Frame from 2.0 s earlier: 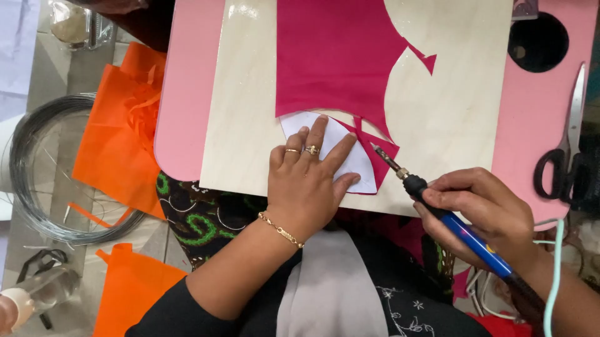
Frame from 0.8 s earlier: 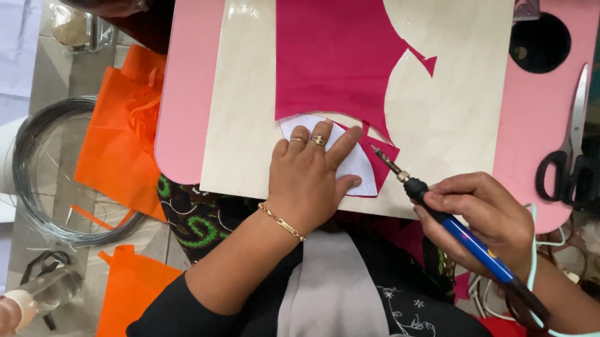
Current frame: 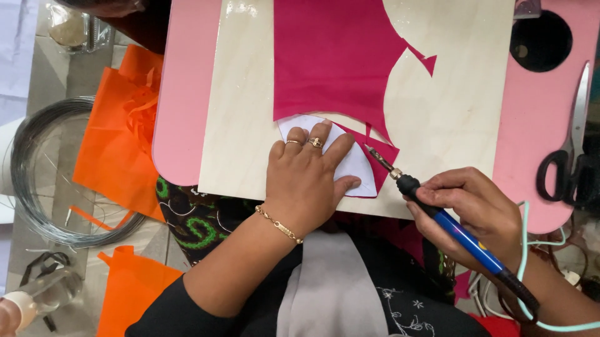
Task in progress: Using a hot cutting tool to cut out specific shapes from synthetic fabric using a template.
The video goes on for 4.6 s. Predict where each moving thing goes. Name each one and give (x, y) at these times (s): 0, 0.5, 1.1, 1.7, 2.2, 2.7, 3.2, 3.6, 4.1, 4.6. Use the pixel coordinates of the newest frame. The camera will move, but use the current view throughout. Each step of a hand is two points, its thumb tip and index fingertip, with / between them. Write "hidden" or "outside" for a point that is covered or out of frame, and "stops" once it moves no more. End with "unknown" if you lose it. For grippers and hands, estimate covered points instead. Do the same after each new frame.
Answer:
blue soldering iron: (446, 223) (442, 220) (444, 225) (447, 237) (447, 241) (447, 250) (446, 257) (443, 263) (441, 272) (440, 268)
left hand: (356, 183)/(342, 143) (357, 182)/(342, 145) (357, 182)/(343, 145) (356, 181)/(345, 145) (352, 181)/(354, 151) (363, 193)/(353, 153) (363, 193)/(354, 150) (363, 193)/(354, 151) (364, 193)/(357, 153) (364, 191)/(355, 173)
right hand: (407, 207)/(419, 193) (401, 202)/(413, 190) (405, 211)/(416, 197) (408, 222)/(419, 208) (409, 227)/(420, 213) (413, 232)/(421, 221) (412, 237)/(423, 226) (412, 246)/(421, 234) (410, 253)/(423, 241) (410, 245)/(423, 237)

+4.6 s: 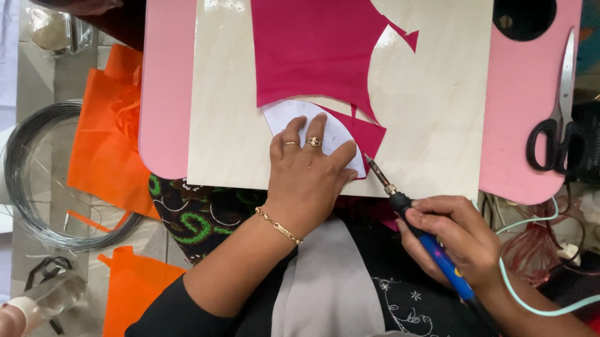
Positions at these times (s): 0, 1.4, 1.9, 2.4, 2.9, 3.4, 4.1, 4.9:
blue soldering iron: (428, 242) (425, 255) (424, 263) (424, 267) (426, 272) (452, 283) (405, 133) (394, 123)
white paper petal template: (326, 135) (319, 133) (318, 130) (318, 129) (318, 129) (318, 129) (316, 134) (314, 160)
triangular magenta fabric scrap: (368, 137) (368, 137) (368, 137) (368, 137) (368, 137) (368, 137) (367, 136) (366, 149)
left hand: (353, 174)/(342, 156) (352, 177)/(345, 154) (353, 173)/(343, 156) (352, 172)/(345, 155) (352, 172)/(344, 155) (353, 171)/(344, 154) (351, 176)/(347, 149) (337, 201)/(330, 150)
right hand: (398, 222)/(410, 213) (397, 239)/(408, 226) (396, 245)/(410, 235) (397, 250)/(409, 240) (398, 255)/(411, 244) (422, 250)/(439, 248) (361, 137)/(394, 114) (349, 131)/(380, 108)

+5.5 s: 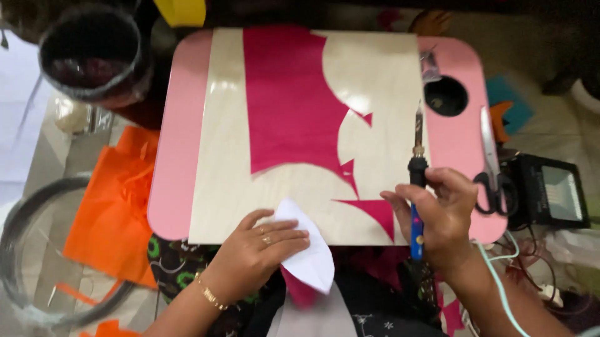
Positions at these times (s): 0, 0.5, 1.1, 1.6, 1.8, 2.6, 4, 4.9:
blue soldering iron: (417, 201) (488, 190) (546, 159) (569, 164) (580, 168) (486, 158) (433, 96) (433, 96)
white paper petal template: (307, 247) (355, 173) outside (408, 12) (384, 35) (285, 130) (276, 172) (282, 163)
magenta fabric petal: (298, 288) (403, 121) outside outside outside stops
left hand: (289, 244)/(306, 242) (392, 124)/(373, 135) outside outside outside (267, 125)/(276, 117) (263, 177)/(269, 164) (267, 176)/(275, 161)
right hand: (387, 195)/(401, 190) (445, 181)/(468, 169) (499, 145)/(531, 138) (529, 153)/(555, 155) (537, 155)/(565, 156) (476, 144)/(490, 141) (387, 169)/(362, 150) (361, 261)/(366, 256)

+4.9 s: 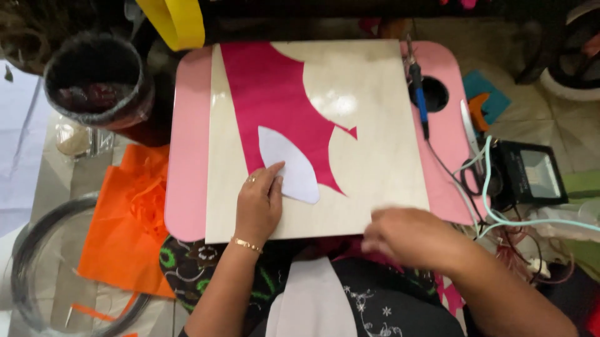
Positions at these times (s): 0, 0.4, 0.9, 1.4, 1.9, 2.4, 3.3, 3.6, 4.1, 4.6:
white paper petal template: (289, 166) (288, 172) (293, 145) (292, 155) (287, 154) (304, 179) stops
large magenta fabric sheet: (279, 112) (279, 112) (279, 112) (270, 112) (264, 114) (290, 135) stops
folded yellow fabric with fringed strips: (176, 21) (176, 21) (176, 21) (176, 21) (176, 21) outside outside outside outside outside
left hand: (276, 179)/(282, 165) (277, 186)/(284, 171) (290, 156)/(287, 137) (285, 166)/(295, 145) (272, 149)/(278, 126) outside outside outside outside outside
right hand: (369, 248)/(372, 243) (339, 161)/(338, 135) (336, 165)/(337, 136) (305, 155)/(306, 105) (279, 119)/(279, 76) (328, 96)/(345, 48) outside (320, 104)/(320, 78) outside outside

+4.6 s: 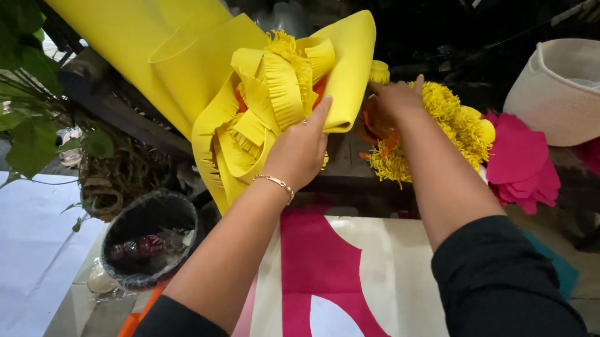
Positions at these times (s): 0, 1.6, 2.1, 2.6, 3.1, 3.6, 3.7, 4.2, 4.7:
bunch of orange fabric strips: (377, 124) hidden hidden hidden (570, 301) (404, 258) (383, 238) (336, 220) (407, 319)
folded yellow fabric with fringed strips: (277, 98) (294, 107) (316, 142) stops
left hand: (321, 135)/(328, 98) (348, 164)/(348, 126) (340, 254)/(342, 206) outside/(329, 329) (334, 262)/(325, 235) (336, 144)/(340, 136) (332, 141)/(339, 132) (328, 143)/(342, 136) (323, 220)/(328, 202)

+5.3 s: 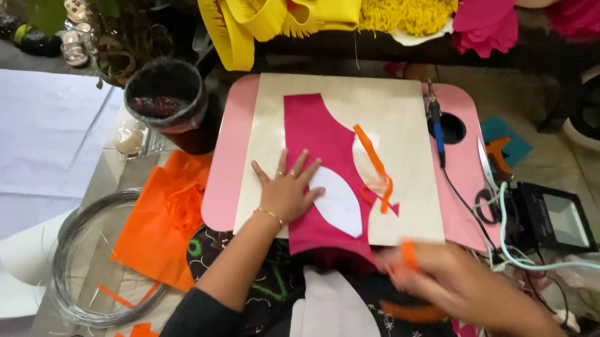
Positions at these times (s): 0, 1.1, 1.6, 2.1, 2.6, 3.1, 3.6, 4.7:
bunch of orange fabric strips: (405, 257) (388, 197) (358, 227) (84, 107) (166, 189) (194, 191) stops
left hand: (324, 187)/(320, 159) (331, 193)/(313, 156) (357, 269)/(367, 271) (3, 90)/(9, 79) (168, 195)/(152, 177) (185, 183)/(181, 180) (317, 201)/(306, 172) (318, 184)/(310, 158)
right hand: (396, 274)/(375, 263) (382, 182)/(387, 182) (356, 245)/(367, 232) (347, 268)/(342, 256) (365, 259)/(361, 246) (368, 248)/(364, 241) (469, 318)/(468, 322) (421, 296)/(417, 298)

